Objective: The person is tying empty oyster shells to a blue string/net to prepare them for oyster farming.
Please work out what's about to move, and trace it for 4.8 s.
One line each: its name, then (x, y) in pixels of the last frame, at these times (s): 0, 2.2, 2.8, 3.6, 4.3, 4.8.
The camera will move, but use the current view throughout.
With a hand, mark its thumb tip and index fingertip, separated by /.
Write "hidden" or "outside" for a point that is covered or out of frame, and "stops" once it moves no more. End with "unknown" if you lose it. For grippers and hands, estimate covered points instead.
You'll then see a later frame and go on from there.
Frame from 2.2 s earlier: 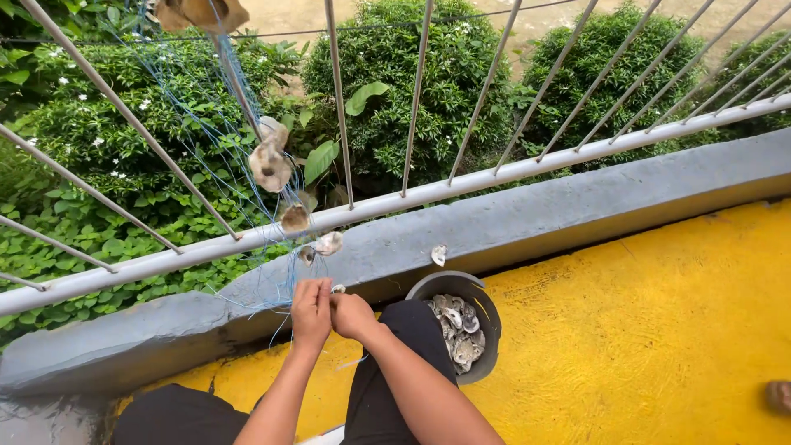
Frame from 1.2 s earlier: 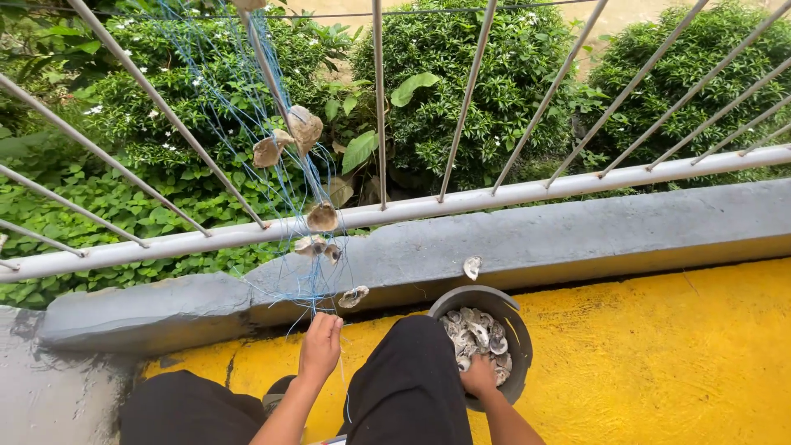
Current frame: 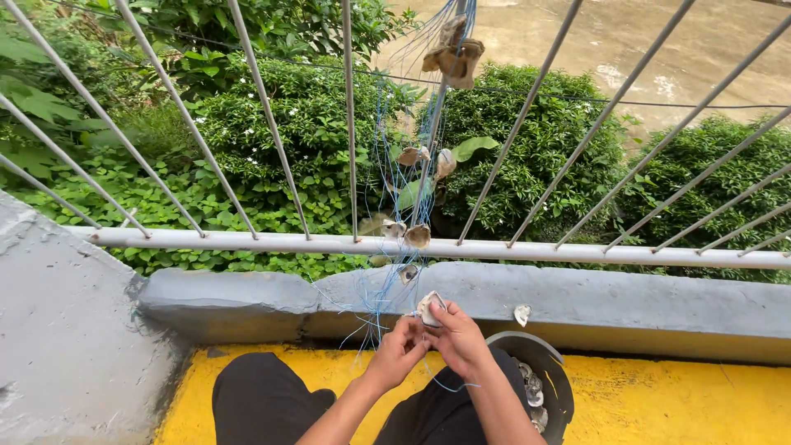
white oyster shell with dark spot: (430, 308) (344, 307) (375, 362) (397, 353) (409, 349) (415, 350)
blue string with tied shells: (403, 297) (387, 349) (379, 319) (403, 315) (410, 316) (413, 314)
left hand: (424, 341)/(416, 327) (339, 299)/(346, 299) (366, 352)/(373, 350) (390, 344)/(396, 343) (403, 339)/(407, 332) (411, 348)/(407, 336)
right hand: (439, 304)/(434, 304) (450, 414)/(441, 428) (399, 320)/(393, 322) (418, 323)/(413, 322) (426, 320)/(421, 320) (427, 320)/(408, 324)

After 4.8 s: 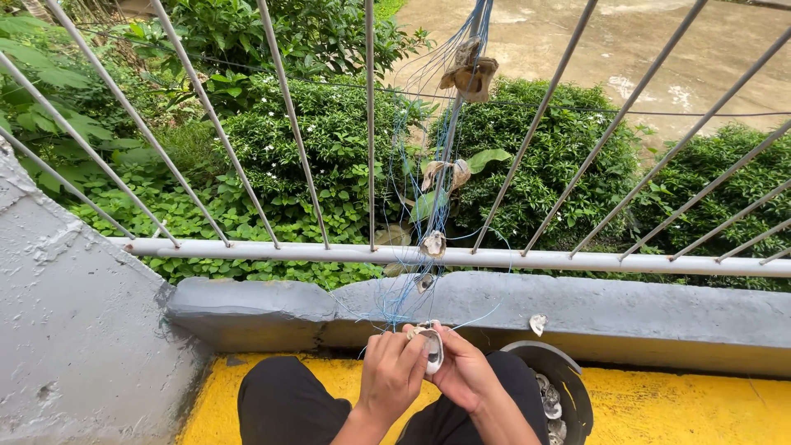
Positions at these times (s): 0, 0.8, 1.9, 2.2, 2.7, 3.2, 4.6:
white oyster shell with dark spot: (430, 350) (415, 362) (424, 351) (431, 346) (430, 336) (442, 313) (439, 298)
blue string with tied shells: (428, 315) (422, 343) (437, 360) (441, 363) (443, 351) (441, 333) (438, 323)
left hand: (427, 347)/(423, 335) (405, 356)/(398, 350) outside (420, 362)/(444, 338) (431, 346)/(446, 339) (428, 315)/(444, 304) (437, 306)/(437, 296)
right hand: (441, 322)/(422, 325) (416, 355)/(414, 337) (438, 340)/(435, 349) (444, 341)/(439, 348) (445, 351)/(445, 355) (441, 347)/(436, 350) (443, 338)/(434, 339)

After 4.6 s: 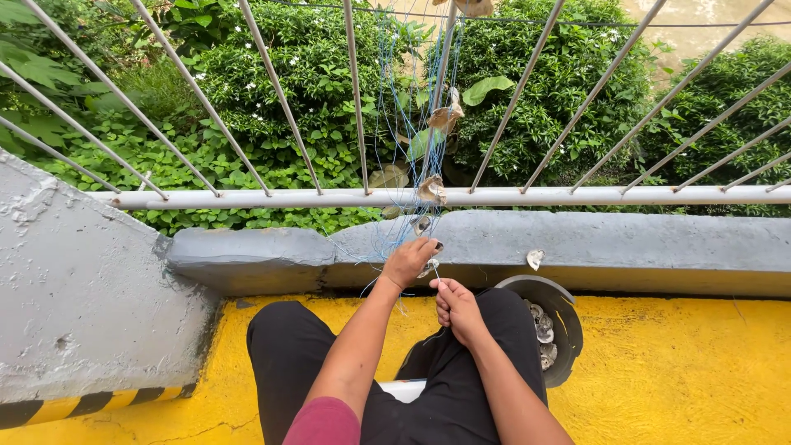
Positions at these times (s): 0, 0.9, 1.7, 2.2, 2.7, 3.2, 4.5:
white oyster shell with dark spot: (436, 247) (432, 235) hidden hidden (428, 271) (433, 282) (432, 291)
blue string with tied shells: (436, 272) (432, 272) (435, 271) (451, 251) (458, 267) (451, 244) (435, 256)
left hand: (435, 255)/(435, 245) (431, 242)/(428, 232) (431, 240)/(432, 231) (436, 250)/(435, 239) (426, 245)/(425, 240) (428, 259)/(429, 262) (426, 271)/(427, 271)
right hand: (441, 286)/(433, 288) (437, 288)/(428, 289) (441, 285)/(432, 288) (484, 253)/(474, 254) (501, 298)/(496, 302) (480, 242)/(475, 241) (447, 243)/(443, 252)

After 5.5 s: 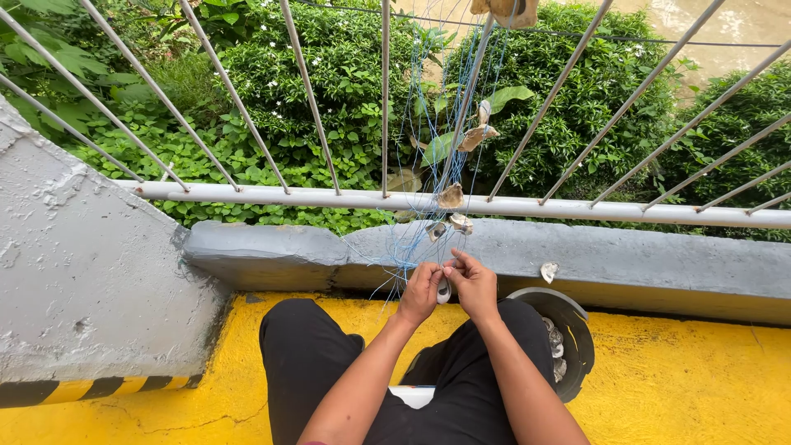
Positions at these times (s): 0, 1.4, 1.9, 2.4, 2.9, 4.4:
white oyster shell with dark spot: (442, 290) (446, 239) (452, 233) (453, 244) (452, 246) (449, 251)
blue string with tied shells: (446, 262) (445, 275) (450, 271) (450, 275) (454, 257) (454, 243)
left hand: (441, 271)/(439, 270) (442, 243)/(456, 227) (446, 230)/(452, 230) (445, 236)/(453, 235) (448, 242)/(453, 240) (407, 243)/(420, 237)
right hand: (446, 268)/(452, 249) (444, 315)/(443, 313) (446, 308)/(446, 309) (446, 314)/(450, 308) (450, 257)/(451, 264) (454, 258)/(452, 264)

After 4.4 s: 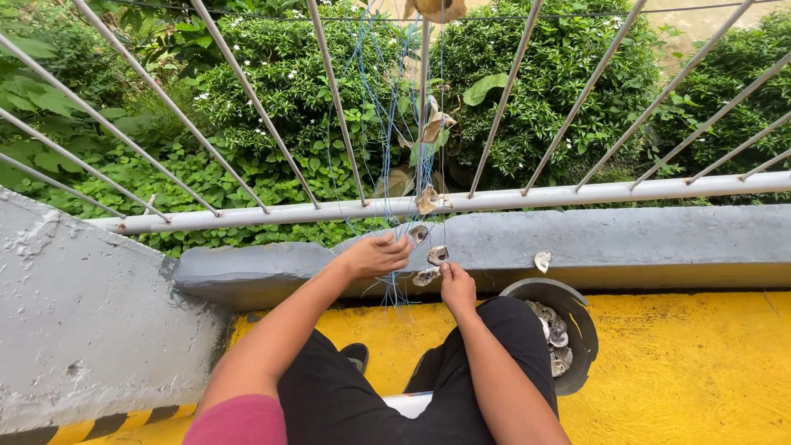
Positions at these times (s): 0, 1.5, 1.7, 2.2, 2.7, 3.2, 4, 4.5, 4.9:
white oyster shell with dark spot: (438, 256) (446, 256) (442, 252) (442, 246) (435, 238) (436, 240) (409, 242) stops
blue string with tied shells: (442, 247) (447, 265) (444, 262) (439, 260) (436, 272) (435, 278) (418, 272) (409, 270) (405, 270)
left hand: (392, 254)/(404, 247) (444, 234)/(451, 227) (440, 242)/(446, 234) (438, 238)/(440, 231) (432, 227)/(433, 223) (433, 233)/(429, 221) (428, 291)/(426, 293) (421, 280)/(418, 282) (418, 281)/(414, 284)
right hand: (443, 263)/(443, 269) (448, 267)/(443, 277) (443, 262)/(439, 271) (436, 264)/(432, 274) (430, 288)/(429, 297) (431, 306)/(438, 318) (496, 280)/(495, 278) (531, 374)/(537, 362) (520, 358)/(551, 348)

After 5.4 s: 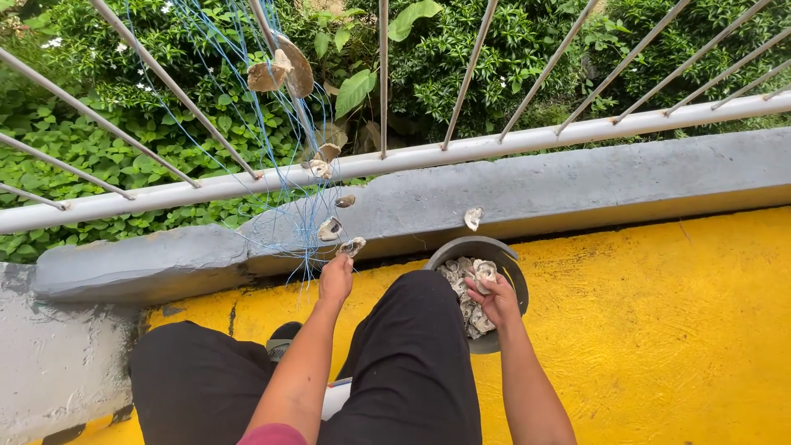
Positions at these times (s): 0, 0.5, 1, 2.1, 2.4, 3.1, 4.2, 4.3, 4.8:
cream and brown oyster shell: (482, 276) (482, 272) (390, 260) (404, 257) (394, 260) (358, 275) (350, 276) (352, 272) (360, 258)
blue string with tied shells: (336, 248) (337, 250) (343, 260) (325, 259) (326, 258) (326, 256) (342, 258) (344, 256) (358, 238)
left hand: (350, 259)/(347, 261) (352, 264)/(349, 268) (360, 282)/(359, 288) (356, 264)/(356, 262) (362, 264)/(361, 264) (351, 261)/(364, 257) (353, 282)/(354, 271) (355, 281)/(355, 272) (361, 265)/(354, 251)
right hand: (483, 278)/(481, 267) (487, 260)/(480, 254) (398, 268)/(394, 231) (399, 252)/(381, 252) (389, 255)/(373, 254) (366, 270)/(365, 255) (356, 278)/(365, 276) (359, 277)/(369, 274) (368, 264)/(371, 270)

